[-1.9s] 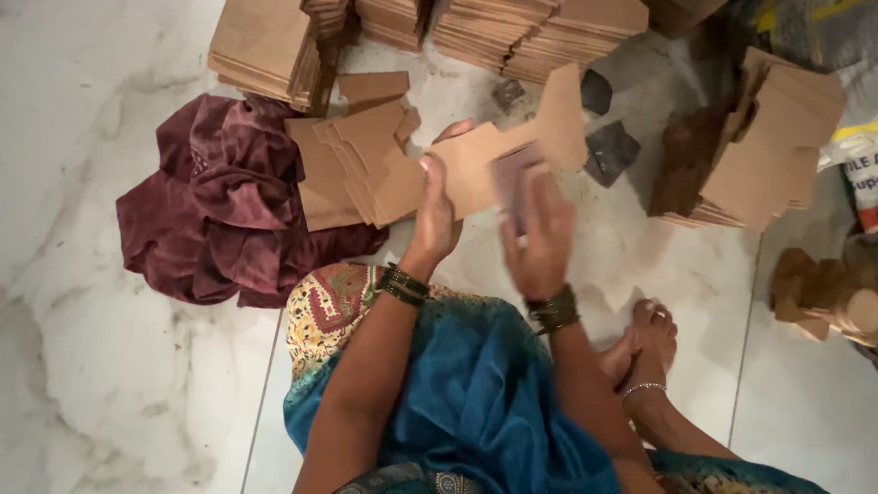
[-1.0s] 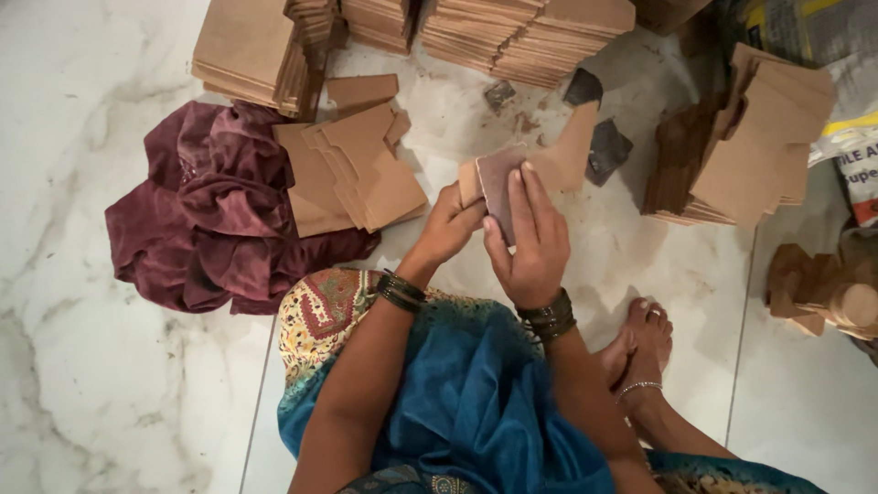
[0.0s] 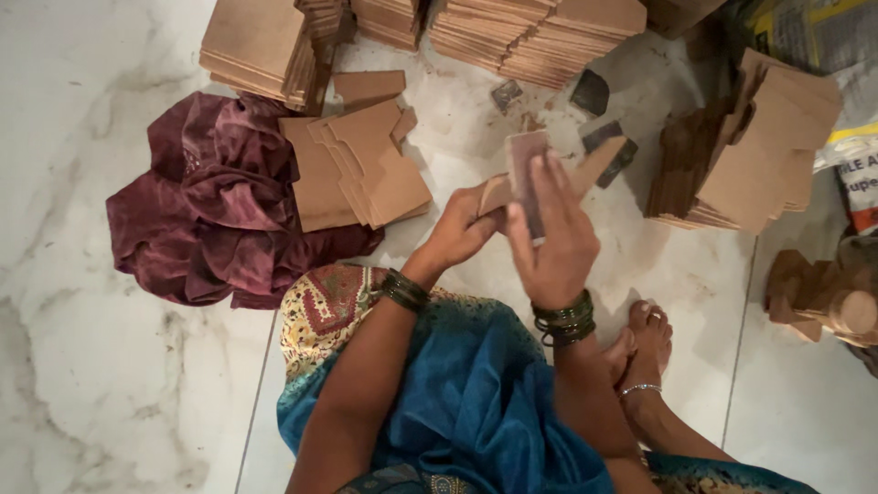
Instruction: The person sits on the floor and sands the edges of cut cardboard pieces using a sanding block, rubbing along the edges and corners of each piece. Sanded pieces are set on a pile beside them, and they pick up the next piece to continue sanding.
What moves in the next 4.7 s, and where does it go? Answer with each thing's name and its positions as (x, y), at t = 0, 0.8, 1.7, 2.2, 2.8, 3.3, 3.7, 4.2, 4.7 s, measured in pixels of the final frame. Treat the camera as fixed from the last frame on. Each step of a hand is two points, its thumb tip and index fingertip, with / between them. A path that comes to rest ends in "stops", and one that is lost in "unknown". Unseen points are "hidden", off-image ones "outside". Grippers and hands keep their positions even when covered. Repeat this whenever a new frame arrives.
folded sandpaper block: (528, 178) (543, 184) (559, 175) (659, 157) (636, 167) (629, 165) (593, 182) (587, 168) (611, 180)
notched brown cardboard piece: (560, 178) (531, 181) (529, 186) (540, 199) (536, 206) (523, 191) (498, 156) (488, 149) (497, 151)
left hand: (499, 216)/(519, 184) (502, 198)/(515, 169) (487, 202)/(501, 167) (491, 209)/(512, 181) (487, 213)/(507, 191) (474, 200)/(488, 165) (437, 162)/(448, 125) (423, 154)/(437, 116) (413, 141)/(445, 110)
right hand: (516, 205)/(541, 161) (551, 208)/(559, 169) (564, 206)/(577, 166) (664, 189)/(678, 156) (671, 193)/(648, 166) (653, 198)/(654, 162) (597, 197)/(594, 167) (582, 204)/(598, 166) (562, 197)/(623, 171)

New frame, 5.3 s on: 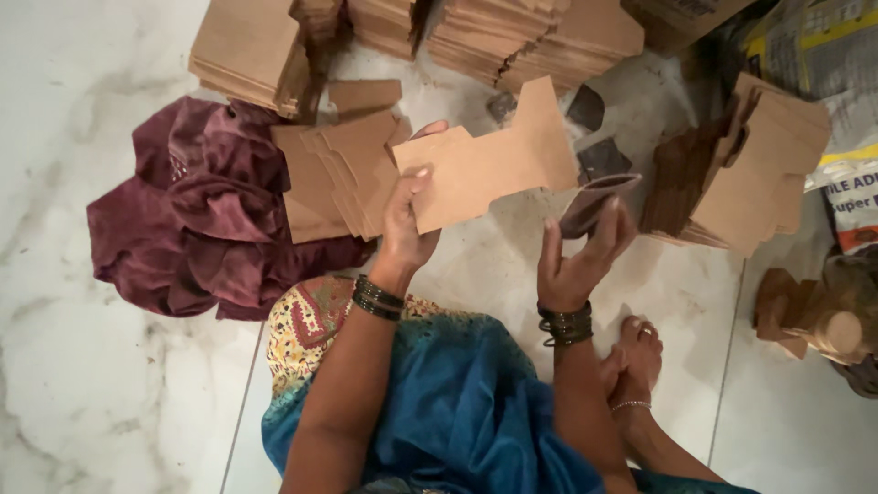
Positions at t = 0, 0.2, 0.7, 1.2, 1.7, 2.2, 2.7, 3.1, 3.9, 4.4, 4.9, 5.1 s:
folded sandpaper block: (595, 204) (577, 193) (534, 198) (500, 213) (484, 222) (478, 227) (467, 233) (463, 232) (497, 257) (599, 237) (545, 242) (540, 236)
notched brown cardboard piece: (490, 165) (491, 165) (493, 171) (485, 166) (480, 155) (480, 146) (469, 145) (472, 142) (486, 160) (550, 167) (464, 173) (443, 163)
left hand: (425, 176)/(441, 133) (427, 179)/(440, 134) (440, 185)/(447, 139) (418, 169)/(441, 149) (422, 165)/(438, 142) (419, 161)/(431, 136) (406, 162)/(422, 134) (399, 158)/(418, 133) (442, 162)/(452, 133) (493, 192)/(504, 183) (451, 180)/(475, 200) (426, 167)/(448, 141)
right hand: (549, 220)/(612, 200) (539, 214)/(588, 187) (512, 224)/(540, 189) (478, 245)/(508, 201) (463, 249)/(491, 205) (455, 253)/(481, 210) (446, 262)/(465, 223) (447, 262)/(465, 223) (475, 249)/(527, 202) (588, 217)/(595, 200) (549, 221)/(529, 206) (586, 229)/(550, 193)

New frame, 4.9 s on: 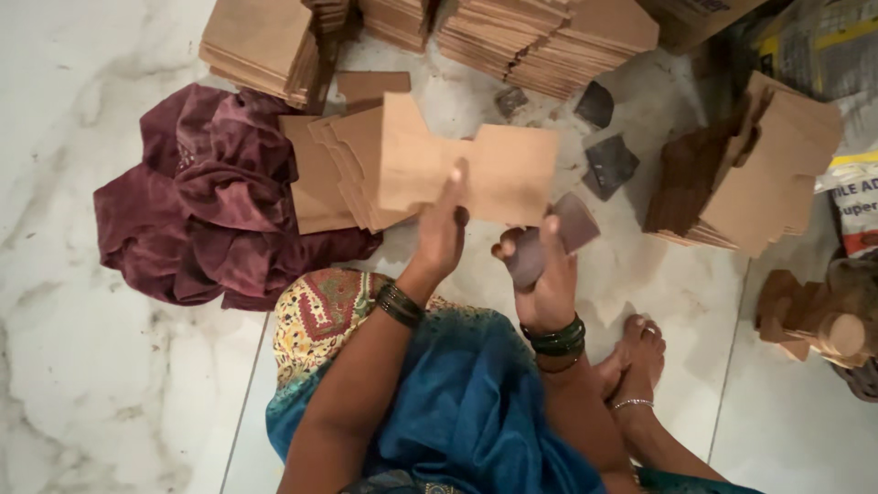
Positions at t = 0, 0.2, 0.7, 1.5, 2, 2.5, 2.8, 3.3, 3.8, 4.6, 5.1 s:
folded sandpaper block: (550, 239) (545, 233) (559, 213) (513, 205) (511, 217) (531, 211) (566, 199) (581, 196) (574, 213) (535, 214) (499, 214)
notched brown cardboard piece: (469, 167) (450, 157) (454, 156) (447, 163) (458, 166) (459, 166) (456, 161) (484, 156) (489, 154) stops
left hand: (457, 174)/(479, 195) (433, 160)/(455, 135) (453, 162)/(453, 129) (461, 171)/(478, 175) (468, 179)/(488, 194) (464, 173)/(486, 203) (458, 173)/(487, 197) (409, 222)/(483, 144) (365, 211)/(481, 135) (442, 179)/(460, 135) (446, 178)/(464, 155)
right hand: (555, 218)/(535, 202) (592, 226)/(556, 189) (541, 232)/(582, 188) (493, 222)/(523, 182) (484, 232)/(516, 193) (507, 227)/(541, 188) (536, 218)/(582, 183) (553, 213)/(595, 176) (546, 228)/(586, 194) (502, 227)/(534, 195) (486, 244)/(502, 201)

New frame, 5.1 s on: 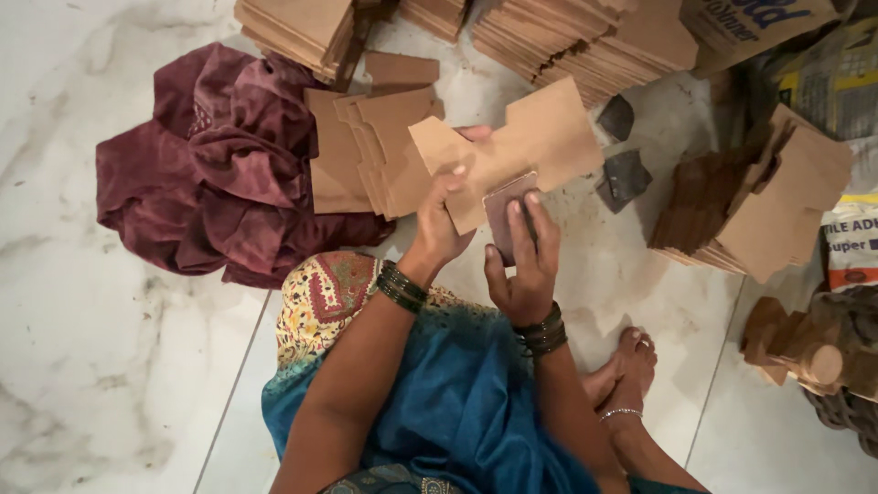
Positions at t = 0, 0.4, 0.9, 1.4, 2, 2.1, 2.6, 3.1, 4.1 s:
folded sandpaper block: (510, 215) (525, 198) (538, 202) (488, 227) (477, 235) (475, 235) (489, 265) (484, 257) (516, 251)
notched brown cardboard piece: (508, 151) (513, 153) (512, 151) (508, 149) (496, 147) (489, 141) (510, 150) stops
left hand: (458, 173)/(478, 153) (470, 178)/(487, 137) (466, 174)/(486, 131) (448, 160)/(482, 150) (438, 153)/(470, 148) (428, 147)/(468, 139) (432, 148)/(465, 132) (428, 147)/(466, 129) (435, 153)/(469, 131)
right hand: (493, 244)/(515, 202) (501, 233)/(526, 196) (508, 231)/(538, 196) (474, 264)/(492, 229) (461, 263)/(479, 237) (464, 265)/(476, 238) (508, 303)/(501, 249) (503, 296)/(494, 249) (527, 297)/(529, 243)

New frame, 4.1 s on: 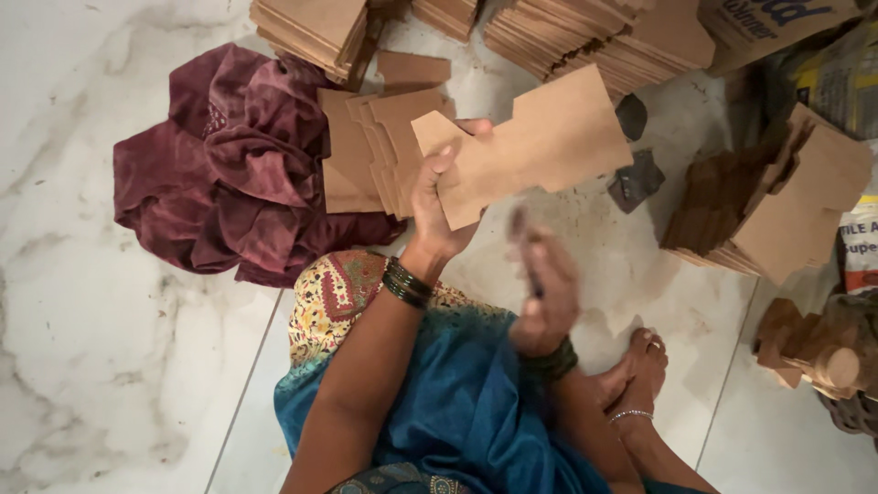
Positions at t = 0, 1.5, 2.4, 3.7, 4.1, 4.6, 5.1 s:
folded sandpaper block: (527, 251) (606, 218) (654, 202) (564, 217) (515, 246) (501, 227) (536, 228)
notched brown cardboard piece: (521, 148) (549, 148) (563, 176) (581, 188) (574, 180) (547, 154) (510, 150)
left hand: (446, 152)/(480, 131) (477, 139)/(507, 132) (532, 192)/(539, 172) (543, 202)/(548, 185) (540, 192)/(549, 174) (516, 180)/(527, 161) (440, 128)/(471, 127)
right hand: (537, 297)/(539, 243) (571, 245)/(625, 202) (620, 233)/(662, 197) (560, 247)/(580, 202) (523, 276)/(531, 226) (500, 264)/(512, 231) (547, 220)/(579, 191)

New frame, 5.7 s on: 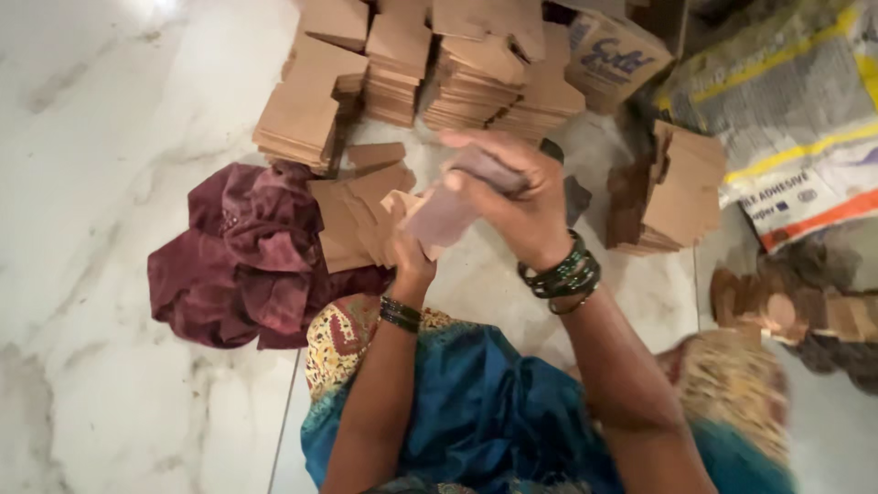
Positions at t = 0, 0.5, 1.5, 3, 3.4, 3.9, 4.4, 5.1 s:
folded sandpaper block: (462, 196) (548, 279) (597, 230) (514, 275) (517, 263) (540, 239) (535, 241) (502, 223)
notched brown cardboard piece: (405, 210) (457, 227) (679, 184) stops
notched brown cardboard piece: (377, 206) (377, 206) (377, 206) (385, 194) (382, 196) (504, 203) (529, 203) (507, 194)
left hand: (391, 187)/(429, 170) (387, 196)/(433, 206) (439, 186)/(459, 182) (407, 227)/(362, 167) (412, 230)/(365, 192) (494, 258)/(443, 192) (491, 255)/(449, 193) (444, 213)/(465, 193)
right hand: (458, 183)/(456, 147) (551, 239)/(536, 224) (625, 181)/(609, 178) (521, 256)/(520, 240) (531, 253)/(527, 244) (565, 242)/(562, 235) (548, 230)/(543, 221) (507, 247)/(518, 223)

